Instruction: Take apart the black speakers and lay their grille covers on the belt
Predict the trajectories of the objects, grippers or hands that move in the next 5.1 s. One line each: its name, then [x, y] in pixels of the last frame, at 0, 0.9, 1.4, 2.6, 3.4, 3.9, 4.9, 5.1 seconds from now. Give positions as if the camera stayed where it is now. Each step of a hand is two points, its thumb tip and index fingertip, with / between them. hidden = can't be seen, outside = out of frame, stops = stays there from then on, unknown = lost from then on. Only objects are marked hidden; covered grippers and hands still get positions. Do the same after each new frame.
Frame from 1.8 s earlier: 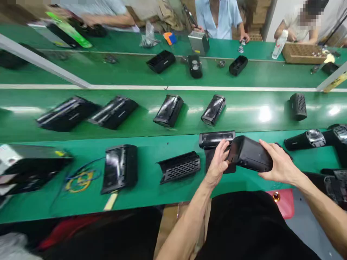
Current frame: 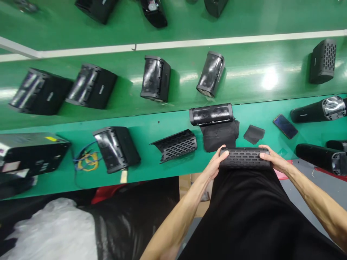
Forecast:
black speaker: [245, 158] [264, 81] [288, 70] stops
black perforated grille cover: [175, 145] [175, 145] [181, 147] [240, 155] [243, 155] [242, 156] [235, 155] [235, 155]
black mesh fabric sheet: [254, 134] [254, 134] [254, 134] [253, 131] [242, 156] [241, 158] [233, 160] [233, 160]
left hand: [229, 151]/[227, 146] [194, 142]/[193, 146] [166, 152]/[159, 161] [228, 157]/[225, 159] [233, 155]/[231, 155] [228, 154]/[226, 154] [215, 155]/[214, 149] [214, 154]/[214, 148]
right hand: [260, 154]/[259, 147] [279, 90]/[273, 92] unknown

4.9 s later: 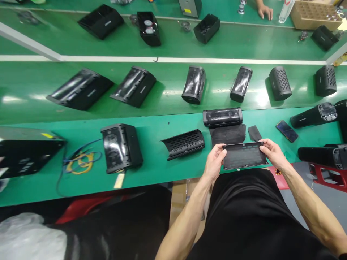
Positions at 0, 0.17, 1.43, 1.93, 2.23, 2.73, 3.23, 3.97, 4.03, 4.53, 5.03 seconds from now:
black speaker: [241, 84] [241, 84] [241, 84] [241, 84] [246, 77] [258, 57] [244, 119] [225, 127] [224, 126] [235, 139] [259, 127]
black perforated grille cover: [245, 155] [244, 155] [240, 134] [216, 112] [199, 107] [201, 113] [220, 133] hidden hidden hidden hidden
black mesh fabric sheet: [245, 156] [245, 155] [240, 139] [218, 120] [203, 119] [208, 121] hidden hidden hidden hidden hidden
left hand: [228, 150]/[226, 146] [227, 149]/[225, 146] [218, 134]/[223, 130] [203, 125]/[215, 114] [178, 118]/[201, 104] [183, 116]/[211, 105] [212, 126]/[239, 115] [210, 127]/[223, 116] [212, 126]/[221, 116] [214, 138]/[208, 106] [227, 135]/[243, 130]
right hand: [259, 146]/[259, 143] [259, 147]/[259, 143] [258, 137]/[259, 134] unknown

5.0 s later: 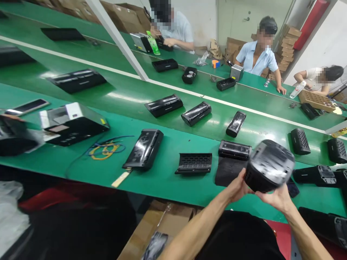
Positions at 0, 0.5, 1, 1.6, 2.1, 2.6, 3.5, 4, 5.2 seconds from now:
black speaker: [269, 166] [254, 183] [260, 184] [259, 184] [278, 153] [280, 132] stops
black perforated grille cover: hidden hidden hidden hidden [277, 155] [280, 132] stops
black perforated grille cover: [194, 163] [194, 163] [194, 163] [194, 163] [194, 163] [194, 163] [194, 163] [197, 167] [239, 185]
black mesh fabric sheet: [258, 173] [258, 173] [258, 173] [258, 173] [258, 173] [258, 173] [246, 187] [239, 192] [237, 186]
left hand: [241, 165]/[253, 166] [236, 186]/[235, 166] [240, 192]/[239, 174] [240, 191]/[237, 179] [241, 169]/[238, 170] [233, 179]/[229, 184] [244, 181]/[243, 181] [192, 162]/[188, 157] [235, 179]/[230, 174]
right hand: [258, 190]/[269, 159] [264, 203]/[268, 173] [269, 210]/[272, 193] [266, 213]/[270, 195] [283, 173]/[279, 173] unknown

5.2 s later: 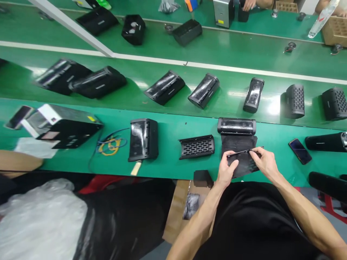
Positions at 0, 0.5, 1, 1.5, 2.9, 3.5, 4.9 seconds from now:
black perforated grille cover: [244, 162] [248, 163] [246, 171] [246, 170] [249, 166] [250, 164] [216, 142]
black mesh fabric sheet: [242, 164] [248, 163] [246, 171] [246, 171] [249, 167] [250, 164] [215, 140]
left hand: [238, 160]/[233, 154] [221, 163]/[220, 161] [230, 172]/[231, 164] [233, 166]/[234, 161] [241, 158]/[237, 157] [238, 159]/[238, 153] [194, 139]/[216, 124]
right hand: [252, 152]/[250, 153] [258, 158]/[260, 158] [254, 163]/[256, 160] [259, 165]/[260, 162] [261, 157]/[262, 160] [264, 161]/[264, 157] unknown

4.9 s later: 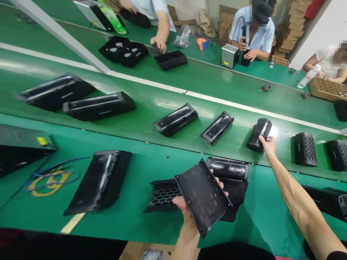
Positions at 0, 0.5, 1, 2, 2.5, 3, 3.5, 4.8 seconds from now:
black speaker: hidden [258, 131] [253, 180] [255, 182] [270, 207] [276, 201] [261, 234] [263, 241]
black perforated grille cover: [203, 196] [208, 196] [232, 198] hidden hidden hidden hidden hidden
black mesh fabric sheet: [203, 196] [210, 195] hidden hidden hidden hidden hidden hidden
left hand: [175, 199]/[207, 171] [178, 199]/[219, 173] [221, 196]/[250, 177] [237, 204]/[240, 172] [240, 243]/[243, 174] [243, 215]/[253, 192] [239, 255]/[237, 193] unknown

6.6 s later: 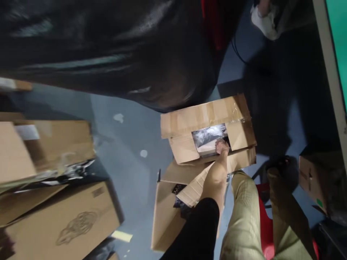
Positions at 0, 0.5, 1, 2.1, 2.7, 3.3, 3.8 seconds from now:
left hand: [228, 147]/[227, 145] outside/[310, 249] outside unknown

